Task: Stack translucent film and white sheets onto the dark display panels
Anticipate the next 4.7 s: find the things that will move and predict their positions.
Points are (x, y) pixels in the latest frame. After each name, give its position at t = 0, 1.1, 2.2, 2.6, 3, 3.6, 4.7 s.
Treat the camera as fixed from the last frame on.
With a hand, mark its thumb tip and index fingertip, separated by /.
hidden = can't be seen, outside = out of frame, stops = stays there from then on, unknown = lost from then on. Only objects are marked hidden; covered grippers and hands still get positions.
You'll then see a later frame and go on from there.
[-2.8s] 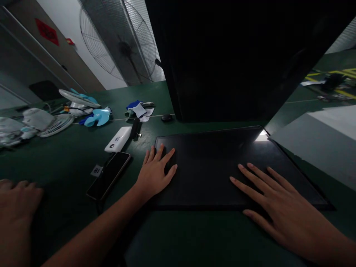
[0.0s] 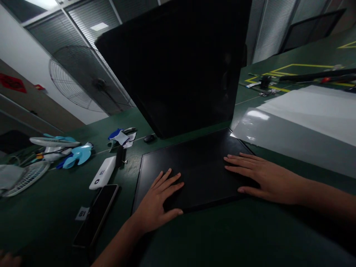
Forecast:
glossy translucent film: (298, 142) (292, 150) (228, 158) (201, 165) (199, 163) (194, 170) (195, 173)
frosted translucent sheet: (314, 113) (314, 113) (314, 113) (314, 113) (314, 113) (314, 113) (333, 117)
left hand: (182, 213)/(184, 185) (177, 202)/(182, 180) (176, 201)/(182, 187) (168, 185)/(162, 178) (167, 183)/(155, 173) (153, 180)/(146, 179) unknown
right hand: (241, 186)/(225, 164) (233, 179)/(232, 155) (235, 191)/(224, 164) (234, 184)/(226, 165) (235, 195)/(220, 172) (238, 203)/(219, 191) (281, 131)/(296, 131)

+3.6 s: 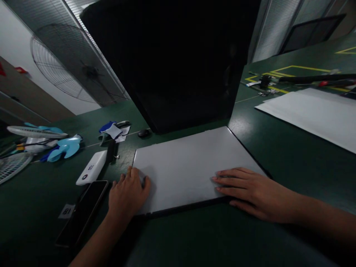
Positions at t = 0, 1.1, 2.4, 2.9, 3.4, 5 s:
frosted translucent sheet: (314, 113) (333, 121) (199, 169) (198, 166) (202, 167) hidden
frosted translucent sheet: hidden hidden (304, 110) (304, 110) hidden (205, 166)
right hand: (233, 204)/(214, 191) (280, 133)/(293, 133) (226, 211)/(206, 190) (282, 135)/(298, 125) unknown

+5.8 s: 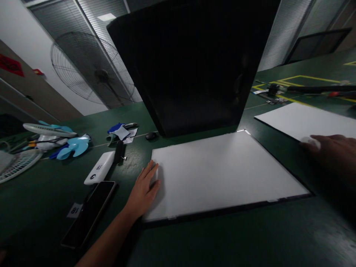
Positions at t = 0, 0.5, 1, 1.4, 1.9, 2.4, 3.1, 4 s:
opaque white sheet: (309, 123) (285, 136) (254, 153) (223, 170) (208, 175) (215, 174) (216, 174) (210, 172)
left hand: (157, 180)/(159, 165) (156, 181)/(161, 167) (157, 181)/(160, 167) (155, 178)/(158, 165) (159, 179)/(156, 164) (161, 182)/(159, 163) (154, 183)/(158, 163) (166, 198)/(170, 173)

